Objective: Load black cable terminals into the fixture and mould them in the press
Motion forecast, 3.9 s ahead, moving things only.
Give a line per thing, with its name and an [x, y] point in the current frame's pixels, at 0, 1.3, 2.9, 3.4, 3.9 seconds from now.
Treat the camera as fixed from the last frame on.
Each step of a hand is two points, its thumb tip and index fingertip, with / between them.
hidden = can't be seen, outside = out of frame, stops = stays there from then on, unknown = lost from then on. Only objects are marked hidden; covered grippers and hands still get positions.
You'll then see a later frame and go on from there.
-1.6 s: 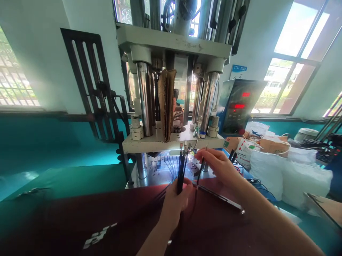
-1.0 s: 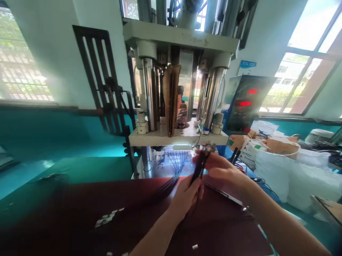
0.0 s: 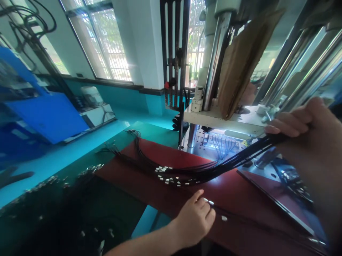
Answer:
black cable bundle with metal terminals: [243, 156] [267, 196] [267, 198] [239, 138] [200, 191]
left hand: [210, 218]/[215, 211] [203, 224]/[206, 227] [196, 196]/[198, 191] [158, 169]/[172, 171] [163, 166]/[164, 169]
right hand: [303, 94]/[316, 124] [307, 176]/[313, 193] unknown

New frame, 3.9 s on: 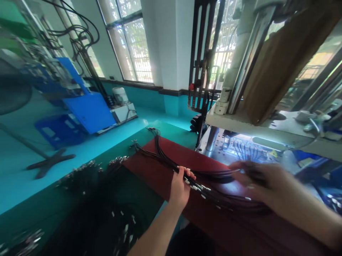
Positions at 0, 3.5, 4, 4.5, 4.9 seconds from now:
black cable bundle with metal terminals: [224, 199] outside outside outside outside
spare black cable bundle: hidden hidden hidden [277, 200] [259, 194]
right hand: [223, 174]/[217, 172] outside [320, 243]/outside outside [288, 247]/outside

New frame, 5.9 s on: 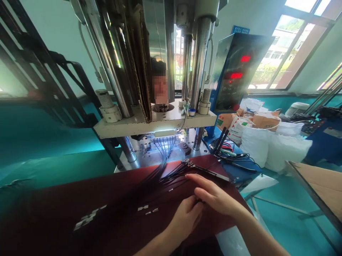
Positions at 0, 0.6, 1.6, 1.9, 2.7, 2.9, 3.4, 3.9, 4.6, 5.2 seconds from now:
black cable bundle with metal terminals: [196, 203] [183, 191] [184, 189] [186, 194] [197, 198] [197, 198] [195, 197] [194, 196] [187, 196] [193, 195]
slotted metal fixture bar: [209, 172] [207, 171] [217, 186] [200, 179] [201, 180] [200, 179] [201, 180] [197, 181] [198, 182] [196, 184]
left hand: [205, 197]/[204, 210] [189, 183]/[188, 189] [196, 186]/[189, 191] [200, 195]/[192, 199] [207, 199]/[205, 205] [207, 199]/[205, 205] [203, 194]/[199, 201] [203, 195]/[198, 202] [195, 194]/[192, 201] [201, 195]/[197, 201]
right hand: [194, 190]/[185, 177] [201, 180]/[201, 183] [222, 207]/[216, 200] [205, 190]/[200, 188] [208, 188]/[201, 184] [206, 189]/[199, 184] [208, 190]/[202, 180] [205, 191]/[198, 181] [207, 191]/[200, 181] [204, 193]/[198, 183]

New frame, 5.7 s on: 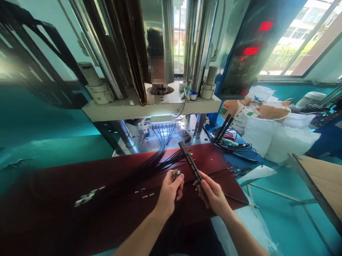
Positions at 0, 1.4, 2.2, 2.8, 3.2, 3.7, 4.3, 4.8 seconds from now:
black cable bundle with metal terminals: [176, 178] [170, 175] [178, 175] [175, 172] [173, 173] [174, 172] [176, 180] [174, 180]
left hand: [184, 173]/[179, 178] [176, 171]/[173, 177] [189, 173]/[184, 180] [182, 171]/[183, 175] [181, 168]/[179, 174] [182, 166]/[181, 172] [179, 165]/[177, 173] [175, 163]/[173, 168]

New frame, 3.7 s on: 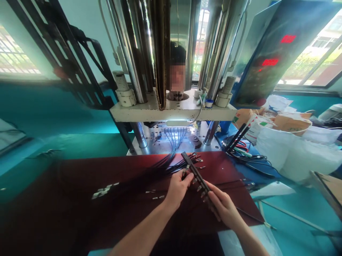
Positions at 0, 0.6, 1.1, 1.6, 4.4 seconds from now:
black cable bundle with metal terminals: [185, 177] [186, 186] [185, 185] [185, 186] [196, 165]
fanned black cable bundle: [167, 160] [167, 160] [167, 160] [167, 160] [176, 151]
slotted metal fixture bar: [201, 183] [202, 184] [202, 183] [203, 185] [219, 182]
left hand: [194, 172]/[192, 178] [190, 171]/[188, 178] [186, 168]/[184, 173] [184, 167]/[183, 172] [183, 141]/[186, 144]
right hand: [208, 192]/[202, 181] [209, 192]/[203, 182] [207, 191]/[201, 181] [208, 191]/[202, 182] [196, 118]/[193, 122]

